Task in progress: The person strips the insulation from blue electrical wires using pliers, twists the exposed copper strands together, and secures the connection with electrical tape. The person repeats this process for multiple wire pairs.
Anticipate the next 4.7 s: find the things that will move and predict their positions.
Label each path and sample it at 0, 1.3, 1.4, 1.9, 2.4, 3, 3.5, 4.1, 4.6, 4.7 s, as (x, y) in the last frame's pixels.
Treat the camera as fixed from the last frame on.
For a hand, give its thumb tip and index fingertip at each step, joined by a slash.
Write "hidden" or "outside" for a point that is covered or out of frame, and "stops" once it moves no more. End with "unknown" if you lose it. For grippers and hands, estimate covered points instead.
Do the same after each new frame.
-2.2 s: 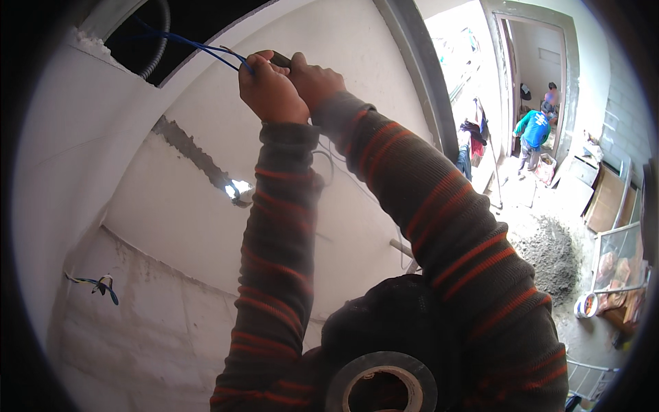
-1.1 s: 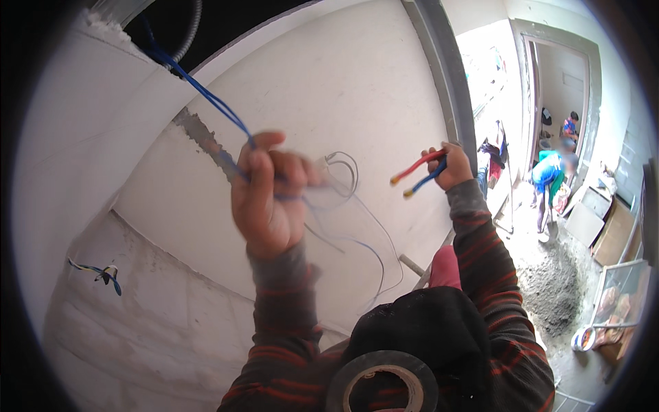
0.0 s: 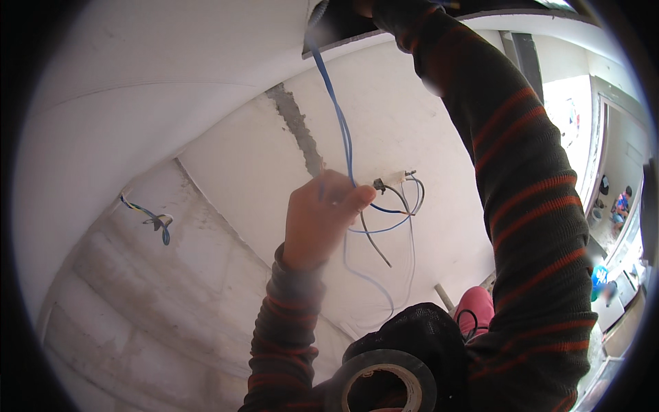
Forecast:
short blue wire: (338, 113) (328, 120) (334, 121) (367, 132) (412, 85) (433, 93) (403, 108) (393, 118) (390, 119) (396, 112)
long blue wire: (349, 144) (408, 147) (406, 157) (385, 258) (408, 254) (391, 250) (406, 248) (396, 249) (385, 263) (390, 252)
left hand: (362, 185)/(353, 199) (340, 185)/(343, 211) (350, 184)/(353, 211) (331, 192)/(344, 167) (338, 207)/(346, 178) (375, 203)/(373, 196) (392, 215)/(388, 210) (389, 208)/(401, 198) (389, 234)/(392, 219) (383, 229)/(388, 215)
right hand: (359, 1)/(361, 4) (427, 273)/(408, 262) (414, 265)/(398, 247) (389, 235)/(385, 226) (385, 192)/(375, 182) (413, 197)/(408, 182) (410, 191)/(407, 179) (410, 191)/(408, 192) (405, 204)/(401, 200) (414, 207)/(400, 192)

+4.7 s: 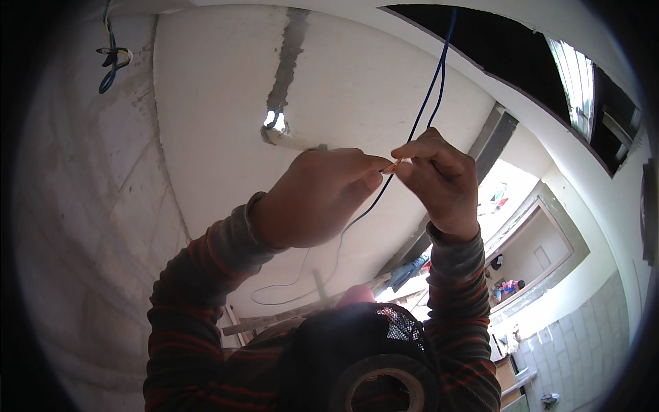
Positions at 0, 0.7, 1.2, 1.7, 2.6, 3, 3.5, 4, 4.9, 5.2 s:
pliers with red and blue handles: hidden hidden hidden hidden hidden hidden hidden hidden (455, 210) (442, 201)
short blue wire: (440, 99) (440, 98) (473, 88) (468, 87) (438, 99) (431, 55) (412, 46) (401, 43) (449, 64) (452, 69)
long blue wire: (371, 207) (375, 207) (396, 211) (387, 208) (379, 219) (390, 208) (385, 209) (371, 194) (459, 78) (399, 231)
left hand: (378, 182)/(385, 172) (338, 176)/(345, 166) (342, 167)/(347, 159) (349, 169)/(360, 158) (364, 157)/(369, 149) (433, 162)/(452, 160) (443, 167)/(441, 159) (434, 134)/(426, 131) (478, 170)/(475, 163) (473, 160)/(466, 158)
right hand: (401, 179)/(397, 159) (386, 175)/(381, 137) (390, 166)/(399, 158) (386, 165)/(390, 158) (375, 169)/(381, 153) (492, 179)/(461, 173) (447, 28)/(450, 22) (447, 36)/(451, 31) (433, 240)/(428, 207) (414, 238)/(420, 201)

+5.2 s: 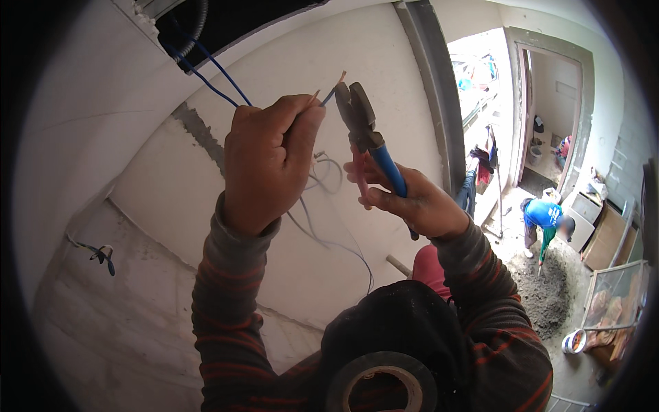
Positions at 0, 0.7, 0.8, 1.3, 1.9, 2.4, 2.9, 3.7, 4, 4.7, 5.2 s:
pliers with red and blue handles: (371, 144) (338, 138) (337, 137) (326, 139) (320, 152) (310, 110) (304, 108) (293, 92) (294, 97) (314, 124) (287, 92)
short blue wire: (213, 88) (215, 91) (217, 92) (211, 94) (204, 97) (198, 88) (192, 81) (198, 81) (198, 83) (206, 91) (198, 90)
long blue wire: (307, 221) (299, 220) (300, 221) (300, 215) (300, 211) (299, 173) (306, 159) (288, 165) (288, 165) (291, 205) (285, 208)
left hand: (316, 107)/(315, 109) (302, 125)/(299, 126) (300, 125)/(300, 126) (296, 121)/(295, 118) (291, 120)/(284, 119) (280, 101)/(284, 110) (274, 103)/(267, 102) (308, 105)/(264, 107) (309, 102)/(267, 106) (289, 107)/(288, 115) (310, 109)/(271, 113)
right hand: (368, 199)/(356, 160) (347, 178)/(341, 155) (343, 173)/(336, 150) (335, 167)/(333, 148) (319, 174)/(313, 181) (311, 111)/(315, 94) (306, 121)/(306, 114) (291, 114)/(296, 107) (293, 102)/(295, 104) (305, 146)/(305, 136) (295, 120)/(298, 113)

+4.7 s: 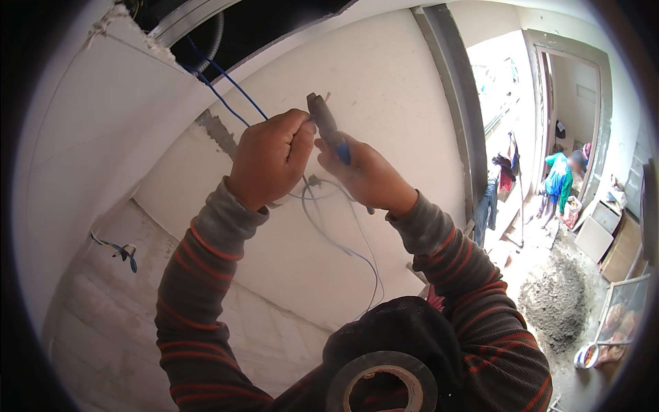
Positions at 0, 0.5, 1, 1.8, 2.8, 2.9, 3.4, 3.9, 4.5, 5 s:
pliers with red and blue handles: (333, 136) (307, 104) (313, 91) hidden hidden hidden hidden hidden hidden hidden
short blue wire: (227, 105) (220, 103) (225, 97) (221, 130) (236, 136) (236, 141) (225, 148) (244, 117) (244, 120) (249, 129)
long blue wire: (309, 214) (304, 217) (311, 174) (290, 202) (301, 169) (304, 174) (298, 238) (293, 238) (298, 233) (300, 224)
left hand: (306, 121)/(306, 128) (328, 122)/(290, 126) (332, 107)/(288, 116) (235, 178)/(247, 162) (254, 214)/(256, 192) (254, 213)/(256, 193) (252, 206)/(249, 188) (233, 219)/(226, 201) (246, 220)/(252, 214) (271, 213)/(279, 205)
right hand: (323, 157)/(324, 147) (315, 131)/(318, 124) (311, 120)/(307, 118) (287, 26)/(281, 17) (275, 5)/(278, 1) (277, 3)/outside (279, 189)/(262, 182) (259, 185)/(256, 188) (269, 191)/(255, 188) (278, 196)/(275, 192)

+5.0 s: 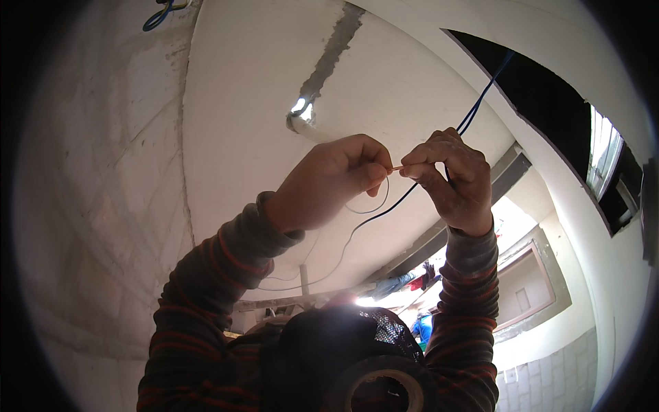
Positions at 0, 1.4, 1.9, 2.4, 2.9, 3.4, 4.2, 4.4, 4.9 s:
short blue wire: (468, 116) (464, 108) (464, 106) (467, 110) (453, 106) (475, 93) (466, 91) stops
long blue wire: (391, 208) (381, 202) (387, 200) (394, 202) (371, 198) (401, 222) (382, 215) stops
left hand: (381, 171)/(387, 171) (367, 157)/(370, 148) (377, 156)/(381, 149) (368, 153)/(374, 146) (376, 158)/(370, 151) (347, 129)/(346, 128) (344, 123)/(345, 121) (347, 123)/(348, 121) (352, 129)/(354, 121)
right hand: (403, 168)/(408, 165) (389, 156)/(389, 148) (400, 148)/(396, 143) (397, 156)/(398, 137) (365, 140)/(361, 103) (369, 131)/(370, 129) (363, 130)/(363, 121) (367, 131)/(366, 123) (374, 130)/(374, 122)

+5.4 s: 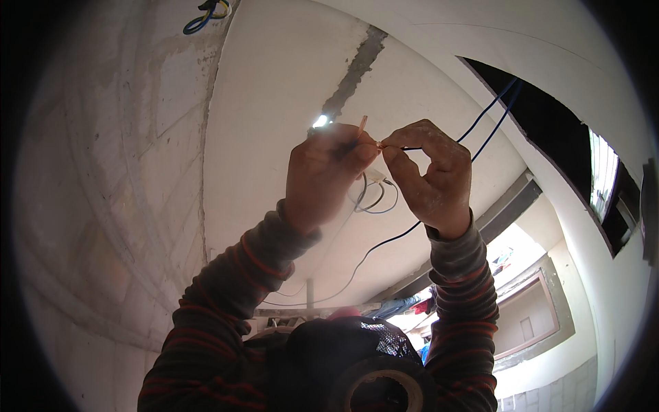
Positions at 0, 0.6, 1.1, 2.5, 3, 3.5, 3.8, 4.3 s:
long blue wire: (398, 237) (391, 231) (394, 236) (411, 235) (418, 231) (421, 233) (416, 230) (404, 222)
left hand: (367, 149)/(370, 142) (364, 150)/(368, 143) (366, 149)/(367, 147) (356, 157)/(367, 154) (364, 158)/(368, 145) (375, 159)/(377, 148) (368, 140)/(368, 137) (357, 123)/(360, 124)

